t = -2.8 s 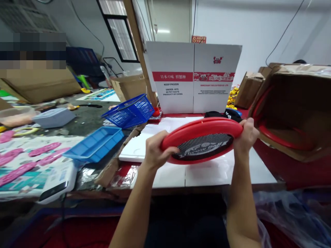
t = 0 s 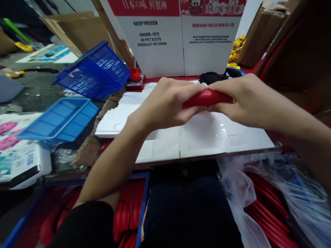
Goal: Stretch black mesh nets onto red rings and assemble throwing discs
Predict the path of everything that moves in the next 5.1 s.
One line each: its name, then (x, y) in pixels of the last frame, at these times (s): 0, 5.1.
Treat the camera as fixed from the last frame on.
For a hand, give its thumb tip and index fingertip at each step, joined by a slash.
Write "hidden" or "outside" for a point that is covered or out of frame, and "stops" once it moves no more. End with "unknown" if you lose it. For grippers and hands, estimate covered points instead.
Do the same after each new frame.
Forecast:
assembled red throwing disc with black mesh: (208, 99) outside
right hand: (209, 104)/(211, 106) (268, 212)/(270, 208)

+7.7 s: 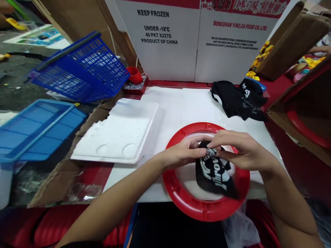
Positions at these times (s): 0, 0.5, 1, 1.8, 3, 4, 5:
red plastic ring: (206, 171) (206, 171) (206, 163) (194, 171) (193, 173) (194, 170) (192, 169)
black Throw Ball mesh net: (215, 172) (201, 167) (202, 171) (195, 164) (195, 163) (196, 159) (192, 156)
left hand: (209, 153)/(214, 143) (206, 152)/(204, 120) (210, 156)/(215, 164) (190, 129)/(191, 131) (187, 131)/(197, 128) (186, 142)/(192, 139) (184, 196)/(193, 193)
right hand: (220, 156)/(211, 149) (211, 168)/(202, 142) (225, 149)/(220, 136) (201, 131)/(202, 133) (199, 125)/(203, 130) (206, 139)/(207, 139) (206, 191)/(195, 193)

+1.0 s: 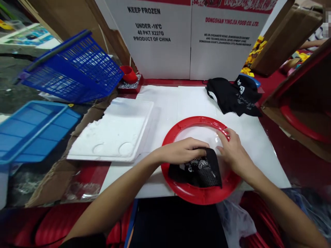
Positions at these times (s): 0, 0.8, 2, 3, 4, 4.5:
red plastic ring: (202, 160) (190, 168) (189, 169) (189, 167) (187, 166) (187, 162)
black Throw Ball mesh net: (198, 167) (191, 162) (191, 160) (192, 156) (187, 154) (187, 154)
left hand: (204, 152)/(209, 160) (185, 127)/(186, 129) (182, 130)/(192, 126) (181, 140)/(187, 136) (180, 192)/(188, 189) (180, 201)/(187, 202)
right hand: (220, 146)/(215, 133) (196, 129)/(197, 131) (194, 123)/(197, 128) (200, 136)/(201, 136) (201, 186)/(190, 188) (203, 196)/(193, 205)

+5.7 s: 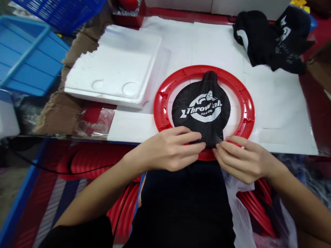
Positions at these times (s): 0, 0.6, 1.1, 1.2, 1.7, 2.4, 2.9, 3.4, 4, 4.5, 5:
red plastic ring: (204, 112) (204, 113) (203, 114) (203, 113) (198, 113) (197, 113) (201, 113) (204, 111) (207, 112) (207, 132) (204, 126)
black Throw Ball mesh net: (202, 110) (201, 110) (202, 110) (201, 109) (198, 112) (197, 111) (199, 112) (201, 108) (202, 110) (203, 127) (196, 119)
left hand: (198, 153)/(197, 154) (201, 159)/(196, 159) (198, 153)/(195, 157) (200, 155)/(195, 158) (195, 158)/(189, 164) (202, 153)/(210, 151) (197, 150)/(206, 151) (200, 145)/(207, 146) (205, 145)/(204, 144) (204, 112)/(200, 110) (188, 92)/(190, 80)
right hand: (221, 158)/(216, 154) (219, 163)/(213, 156) (220, 164)/(215, 158) (220, 166)/(214, 159) (220, 166)/(215, 163) (222, 153)/(216, 152) (219, 154)/(214, 154) (220, 156)/(213, 149) (225, 150)/(216, 147) (205, 152)/(207, 153) (188, 88)/(176, 72)

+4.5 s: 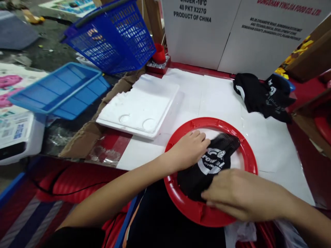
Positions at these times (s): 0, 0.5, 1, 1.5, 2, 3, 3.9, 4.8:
red plastic ring: (210, 171) (209, 167) (205, 162) (207, 167) (207, 168) (223, 176) (226, 198) (227, 188)
black Throw Ball mesh net: (207, 165) (203, 159) (201, 152) (201, 155) (202, 156) (221, 172) (229, 194) (230, 182)
left hand: (208, 149)/(205, 146) (197, 133)/(199, 125) (184, 121)/(187, 122) (190, 122)/(192, 125) (190, 121)/(191, 123) unknown
right hand: (209, 195)/(210, 195) (198, 131)/(191, 120) (194, 122)/(192, 124) (192, 120)/(193, 123) (194, 118)/(195, 121) (227, 155)/(220, 149) (240, 148)/(235, 148) (242, 137)/(239, 140)

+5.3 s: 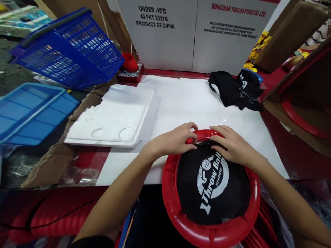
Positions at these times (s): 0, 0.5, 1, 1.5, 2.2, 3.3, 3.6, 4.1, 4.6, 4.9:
red plastic ring: (211, 188) (208, 196) (206, 194) (205, 190) (204, 191) (219, 182) (216, 184) stops
black Throw Ball mesh net: (212, 181) (209, 187) (208, 184) (207, 181) (206, 182) (219, 175) (215, 179) (216, 178) stops
left hand: (197, 148)/(195, 148) (194, 143)/(194, 146) (193, 140)/(195, 141) (204, 138)/(206, 141) (196, 139)/(203, 142) (197, 149)/(183, 149) (206, 153)/(205, 145) (203, 141)/(201, 141) (200, 138)/(201, 139) (198, 137)/(201, 139)
right hand: (214, 145)/(207, 141) (217, 147)/(218, 147) (219, 140)/(217, 146) (212, 140)/(212, 140) (209, 139)/(209, 140) (231, 158)/(230, 146) (225, 155)/(222, 143) (227, 141)/(229, 142) (227, 136)/(228, 139) (227, 136)/(227, 139)

